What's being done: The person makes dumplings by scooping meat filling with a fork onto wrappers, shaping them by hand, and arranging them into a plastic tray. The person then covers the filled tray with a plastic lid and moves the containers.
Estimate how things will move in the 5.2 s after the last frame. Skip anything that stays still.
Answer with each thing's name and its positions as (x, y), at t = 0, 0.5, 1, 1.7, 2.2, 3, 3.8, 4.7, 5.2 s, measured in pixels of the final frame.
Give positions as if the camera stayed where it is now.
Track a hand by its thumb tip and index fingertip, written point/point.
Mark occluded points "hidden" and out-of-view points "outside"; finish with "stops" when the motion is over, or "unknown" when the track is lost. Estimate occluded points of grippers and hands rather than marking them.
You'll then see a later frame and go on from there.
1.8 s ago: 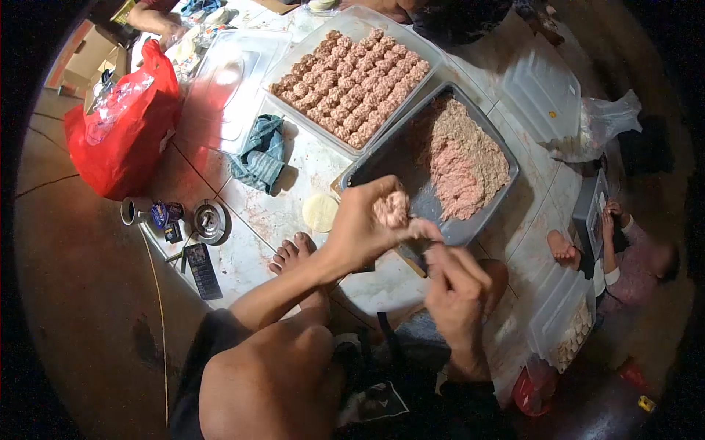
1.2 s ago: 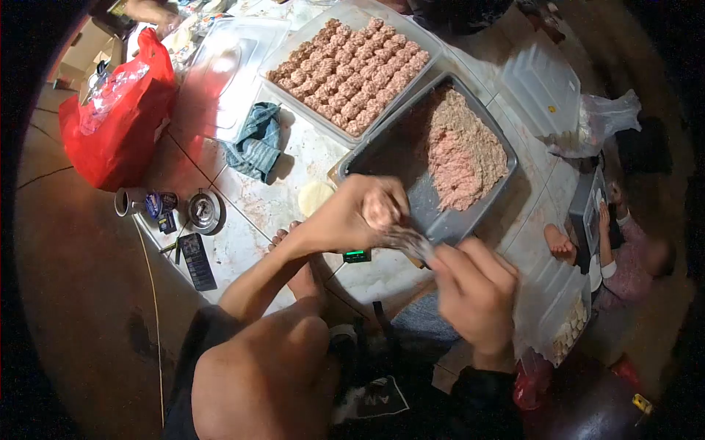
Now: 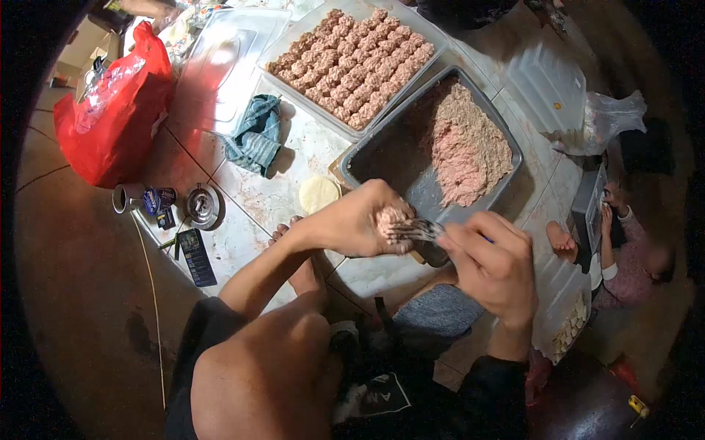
metal fork with blue handle: (432, 232) (431, 257) (417, 229) (413, 230) (475, 217) (451, 208) (454, 227) (392, 194) (380, 199)
open-topped meat dumpling: (391, 223) (401, 242) (389, 210) (385, 212) (377, 217) (364, 225) stops
open-topped meat dumpling: hidden hidden hidden hidden hidden hidden (322, 198) (360, 174) (361, 180)
left hand: (411, 250)/(396, 240) (414, 263)/(405, 241) (396, 221)/(391, 202) (400, 224)/(382, 208) (391, 231)/(371, 221) (355, 242)/(369, 225) (323, 207)/(321, 197) (323, 138)/(378, 154) (314, 138)/(375, 156)
right hand: (458, 239)/(458, 231) (448, 259)/(450, 254) (433, 245)/(435, 238) (440, 246)/(441, 248) (462, 235)/(477, 212) (445, 230)/(446, 230) (466, 245)/(462, 240) (407, 224)/(404, 194) (406, 222)/(399, 194)

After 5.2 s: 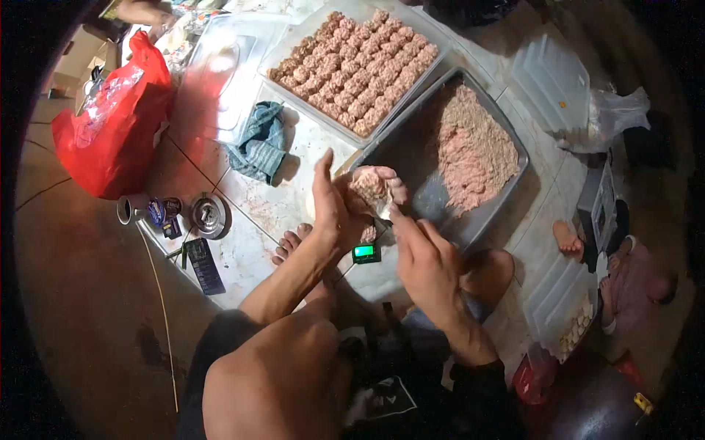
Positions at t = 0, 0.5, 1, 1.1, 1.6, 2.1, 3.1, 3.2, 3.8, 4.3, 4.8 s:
metal fork with blue handle: (389, 211) (439, 206) (448, 210) (414, 255) (447, 232) (438, 231) (422, 233) (426, 231) (437, 215) (489, 179) (449, 234)
open-topped meat dumpling: (369, 190) (392, 216) (405, 216) (407, 220) (385, 185) (397, 209) (400, 200) (404, 197) (397, 187) (410, 209) (410, 209)
left hand: (319, 149)/(382, 166) (368, 166)/(405, 174) (409, 228)/(406, 200) (410, 229)/(403, 202) (436, 226)/(409, 174) (409, 228)/(402, 205) (398, 208)/(392, 197) (405, 199)/(395, 191) (398, 192)/(388, 185) (413, 227)/(405, 207) (408, 230)/(407, 205)
right hand: (415, 233)/(408, 206) (422, 213)/(427, 208) (445, 238)/(442, 228) (424, 247)/(417, 237) (460, 247)/(456, 234) (455, 252)/(447, 244) (433, 247)/(439, 245) (438, 243)/(442, 242) (442, 226)/(445, 224) (494, 181)/(495, 179) (460, 249)/(463, 244)

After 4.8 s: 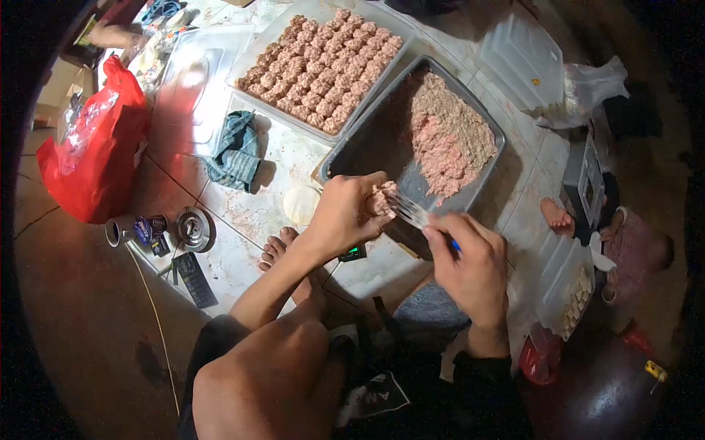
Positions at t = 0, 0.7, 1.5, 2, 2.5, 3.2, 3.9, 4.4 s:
metal fork with blue handle: (422, 219) (478, 172) (460, 204) (428, 227) (465, 160) (424, 216) (440, 198) (410, 202)
open-topped meat dumpling: (382, 199) (347, 195) (385, 201) (369, 193) (376, 189) (360, 187) (309, 201) (353, 185)
left hand: (382, 220)/(379, 196) (378, 211)/(358, 202) (390, 217)/(389, 187) (370, 202)/(372, 170) (387, 202)/(373, 178) (383, 190)/(358, 179) (346, 199)/(322, 198) (378, 197)/(357, 184)
right hand: (435, 233)/(437, 227) (483, 172)/(484, 172) (469, 214)/(473, 211) (421, 227)/(425, 226) (463, 156)/(469, 161) (428, 216)/(438, 219) (437, 197)/(438, 196) (397, 185)/(398, 158)

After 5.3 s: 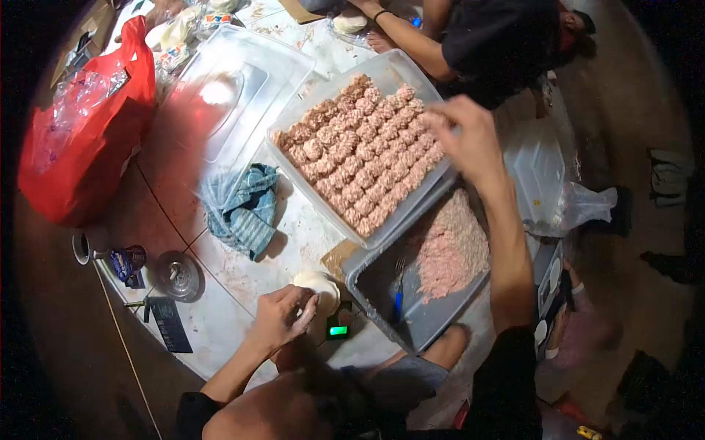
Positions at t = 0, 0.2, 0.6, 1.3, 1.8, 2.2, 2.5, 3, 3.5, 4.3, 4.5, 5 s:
metal fork with blue handle: (399, 297) (399, 297) (399, 297) (399, 297) (399, 297) (399, 297) (399, 297) (404, 284) (466, 305) (455, 293) (430, 299) (425, 299)
open-topped meat dumpling: hidden (345, 306) (345, 306) hidden hidden (397, 77) hidden hidden hidden hidden hidden hidden
open-topped meat dumpling: (432, 119) (401, 95) (402, 94) (405, 94) (405, 94) hidden hidden hidden hidden hidden hidden hidden
open-topped meat dumpling: hidden hidden hidden hidden hidden hidden hidden hidden (335, 306) (342, 329) (344, 329) (363, 329)
left hand: (313, 301)/(311, 296) (295, 278)/(290, 278) (294, 281)/(290, 279) (335, 330)/(329, 323) (307, 287)/(302, 287) (302, 280)/(296, 282) (313, 286)/(307, 287) (343, 317)/(344, 302) (334, 305)/(333, 299) (347, 319)/(356, 310) (350, 317)/(359, 312) (368, 317)/(377, 306)
right hand: (429, 120)/(432, 109) (381, 60)/(397, 72) (368, 90)/(379, 81) (358, 335)/(353, 322) (402, 76)/(413, 76) (393, 38)/(389, 57) (388, 45)/(384, 44) (401, 294)/(411, 291) (462, 316)/(460, 310) (444, 307)/(448, 302) (436, 310)/(438, 304) (426, 316)/(427, 312)

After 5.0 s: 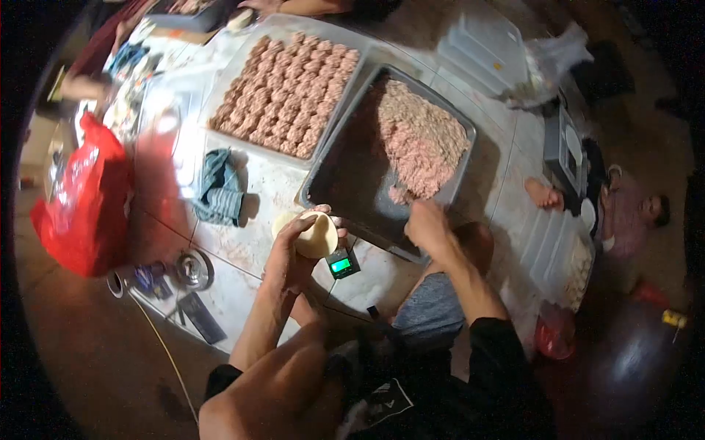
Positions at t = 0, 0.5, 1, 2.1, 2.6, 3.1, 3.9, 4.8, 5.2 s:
metal fork with blue handle: (411, 199) (419, 189) (368, 229) (336, 220) (399, 204) (382, 230) (370, 243) (358, 223) (396, 218)
open-topped meat dumpling: (316, 234) (320, 233) (334, 209) (304, 230) (303, 221) (327, 254) (316, 228) (313, 208) (303, 201)
left hand: (309, 217)/(327, 209) (309, 216)/(326, 206) (312, 200)/(329, 184) (244, 202)/(300, 178) (265, 202)/(295, 179) (318, 244)/(336, 223) (351, 227)/(328, 216) (371, 232)/(335, 210) (350, 211)/(325, 205)
right hand: (416, 215)/(417, 211) (421, 202)/(419, 197) (388, 236)/(385, 232) (360, 248)/(354, 237) (383, 218)/(389, 199) (353, 225)/(357, 233) (376, 249)/(362, 239) (386, 243)/(377, 237) (406, 227)/(405, 220)

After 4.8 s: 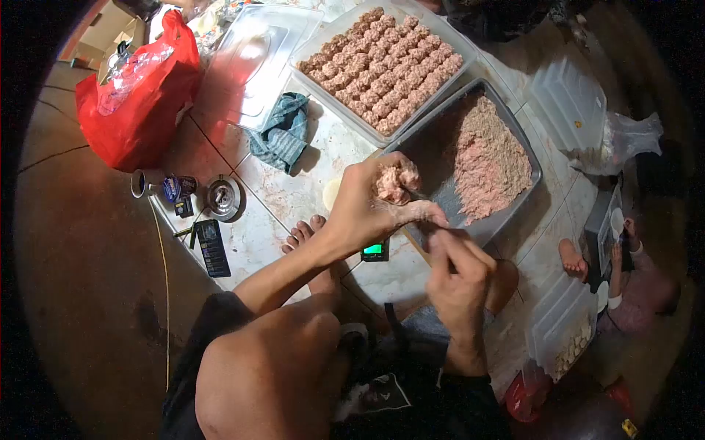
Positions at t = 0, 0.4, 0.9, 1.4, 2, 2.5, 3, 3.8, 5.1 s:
metal fork with blue handle: (424, 214) (461, 224) (441, 213) (433, 219) (494, 221) (483, 217) (481, 221) (468, 214) (425, 216)
open-topped meat dumpling: (397, 181) (388, 171) (393, 187) (396, 193) (389, 208) (352, 214) (380, 240) (382, 231) (382, 231)
left hand: (441, 227)/(413, 193) (428, 200)/(405, 184) (402, 206)/(388, 196) (407, 218)/(395, 200) (416, 230)/(397, 209) (393, 224)/(362, 225) (383, 254)/(384, 234) (359, 223)/(360, 203) (358, 155)/(411, 176)
right hand: (445, 243)/(439, 234) (470, 235)/(471, 229) (461, 233)/(463, 231) (458, 240)/(456, 238) (503, 234)/(503, 229) (474, 237)/(477, 225) (464, 235)/(463, 237) (459, 233)/(460, 232) (439, 236)/(438, 225)

